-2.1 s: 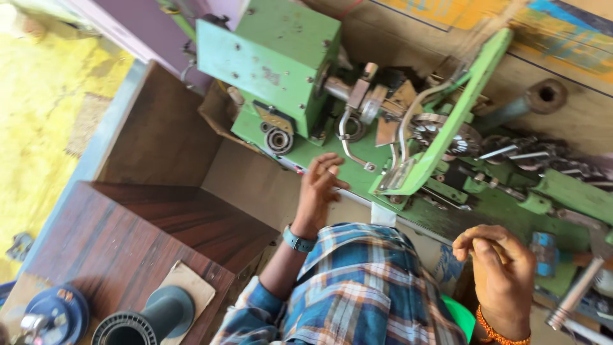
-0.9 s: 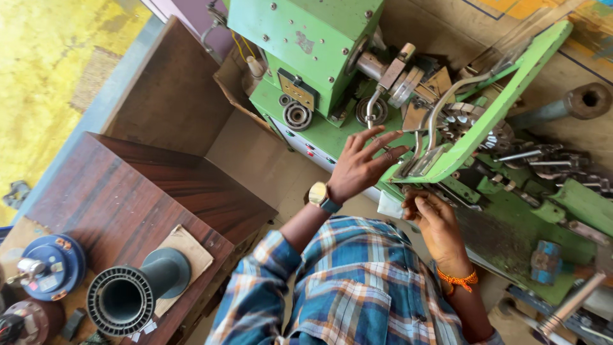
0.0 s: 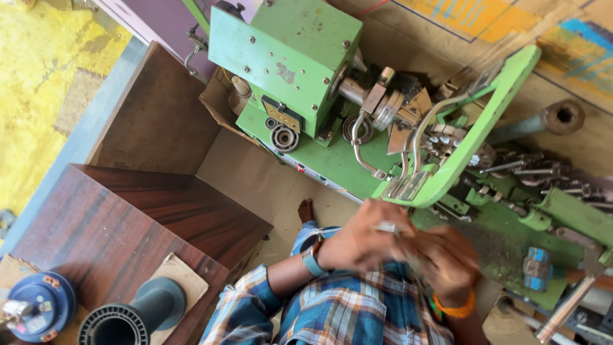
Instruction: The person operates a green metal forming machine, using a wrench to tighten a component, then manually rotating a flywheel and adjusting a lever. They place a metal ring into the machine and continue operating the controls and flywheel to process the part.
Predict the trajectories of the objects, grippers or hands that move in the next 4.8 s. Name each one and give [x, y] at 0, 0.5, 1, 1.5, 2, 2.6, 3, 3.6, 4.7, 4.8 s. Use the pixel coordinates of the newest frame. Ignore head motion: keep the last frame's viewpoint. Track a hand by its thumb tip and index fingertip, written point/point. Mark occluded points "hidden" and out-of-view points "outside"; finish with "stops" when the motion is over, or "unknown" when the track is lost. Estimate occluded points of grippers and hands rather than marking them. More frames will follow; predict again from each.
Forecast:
silver ring wrench: [452, 212] [452, 212] [452, 212] [452, 212] [452, 212] [452, 212] [452, 212] [444, 208] [434, 228] [437, 233]
left hand: [397, 253]/[405, 242] [410, 169]/[415, 159] [415, 168]/[420, 157] [435, 50]/[427, 42] [360, 153]/[361, 147] [379, 194]/[386, 165] [371, 196]/[392, 176] [368, 176]/[370, 163] [399, 137]/[420, 163] [406, 147]/[431, 169]
right hand: [406, 246]/[415, 238] [474, 170]/[475, 158] [434, 156]/[438, 151] [517, 158]/[515, 152] [492, 179]/[491, 177] [427, 207]/[422, 207] [419, 203]/[416, 203] [459, 218]/[464, 212] [434, 263]/[439, 232] [426, 268]/[443, 235]

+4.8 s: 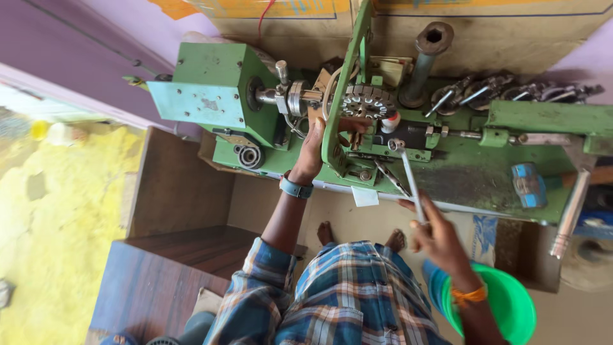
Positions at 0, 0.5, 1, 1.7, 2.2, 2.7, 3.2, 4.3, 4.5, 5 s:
silver ring wrench: [413, 188] [364, 202] [380, 192] [403, 194] [385, 193] [359, 180] [344, 169] [332, 238] [429, 208] [435, 245]
left hand: [315, 119]/[358, 130] [343, 120]/[368, 147] [354, 143]/[365, 139] [331, 149]/[342, 130] [313, 134]/[336, 141] [313, 133]/[337, 135] [316, 135]/[341, 133] [311, 163]/[325, 146] [324, 201]/[336, 203] [361, 212]/[365, 218]
right hand: [414, 224]/[419, 187] [356, 238]/[374, 203] [364, 216]/[372, 198] [399, 192]/[394, 185] [387, 192]/[376, 194] [362, 175]/[353, 185] [347, 171]/[336, 175] [358, 178]/[352, 187] [397, 192]/[398, 198] [415, 242]/[414, 239]

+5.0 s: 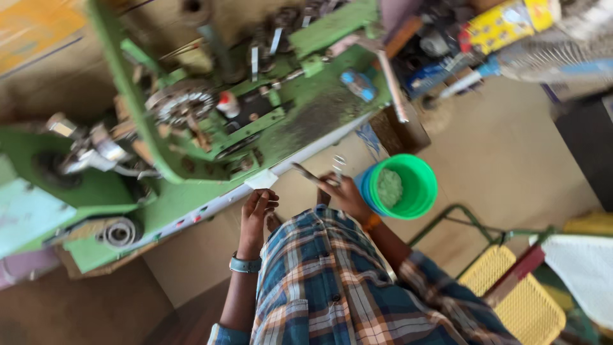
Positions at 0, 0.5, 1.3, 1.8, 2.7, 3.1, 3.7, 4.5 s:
silver ring wrench: [336, 174] [416, 301] [518, 109] [454, 232] [322, 134] [277, 128] [293, 122] [255, 133]
steel flywheel with handle and curved arm: [98, 151] [98, 151] [98, 151] [98, 151] [98, 151] [98, 151] [98, 151] [112, 129]
left hand: [265, 196]/[273, 197] [315, 191]/[316, 193] [363, 226]/[362, 225] [374, 218]/[370, 214] [254, 220]/[255, 214] [219, 222]/[224, 219] [205, 210]/[207, 207] [52, 48]/[59, 56]
right hand: [322, 184]/[321, 183] [419, 268]/[411, 270] [502, 108]/[500, 118] [441, 228]/[440, 232] [315, 138]/[305, 129] [280, 133]/[268, 126] [291, 127]/[283, 122] [278, 117]/[272, 117]

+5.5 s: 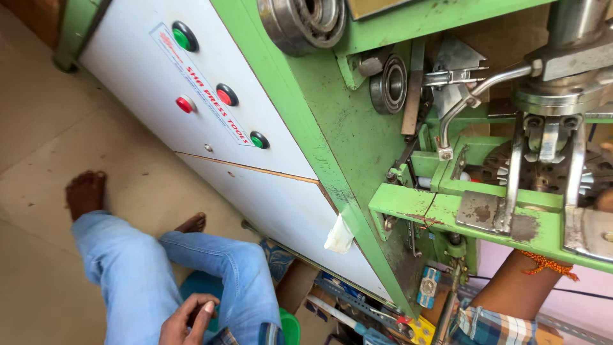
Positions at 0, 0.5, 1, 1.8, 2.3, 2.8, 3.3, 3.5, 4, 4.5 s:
silver ring wrench: [412, 235] [412, 235] [412, 235] [412, 235] [432, 272] outside outside outside outside outside
steel flywheel with handle and curved arm: [567, 77] [567, 77] [464, 52] [600, 83] stops
left hand: [207, 305]/[212, 303] [253, 294]/[252, 289] [424, 85]/[426, 58] [390, 66]/[377, 57] [385, 72]/[375, 58] [406, 84]/[389, 72] [425, 103]/[407, 93] [422, 103]/[405, 98] [421, 104]/[407, 102] [420, 100]/[406, 94]
right hand: [577, 166]/[575, 138] [560, 178]/[562, 157] [400, 306]/[393, 295] [370, 252]/[376, 239] [388, 280]/[390, 272] [566, 225]/[584, 220] [522, 182]/[526, 178] [542, 162]/[540, 162] [588, 141]/[600, 141] [541, 174]/[557, 173]

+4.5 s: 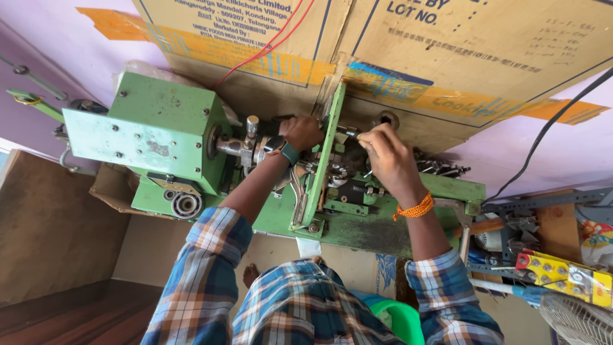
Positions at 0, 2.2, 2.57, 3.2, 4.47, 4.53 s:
silver ring wrench: [356, 134] hidden hidden [553, 218] [328, 217] [331, 218]
left hand: [315, 131]/[312, 130] [353, 190]/[355, 172] [363, 192]/[362, 168] [337, 205]/[339, 187] [258, 99]/[253, 97] [256, 101]/[252, 105]

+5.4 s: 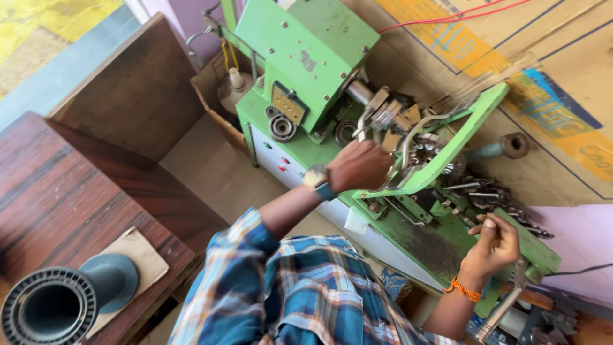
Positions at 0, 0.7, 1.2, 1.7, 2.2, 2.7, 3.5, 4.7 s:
left hand: [380, 170]/[377, 168] [365, 179]/[377, 167] [367, 177]/[376, 164] [358, 176]/[370, 166] [285, 128]/[266, 103] [285, 122]/[265, 100] [289, 132]/[282, 109] [292, 141]/[283, 110]

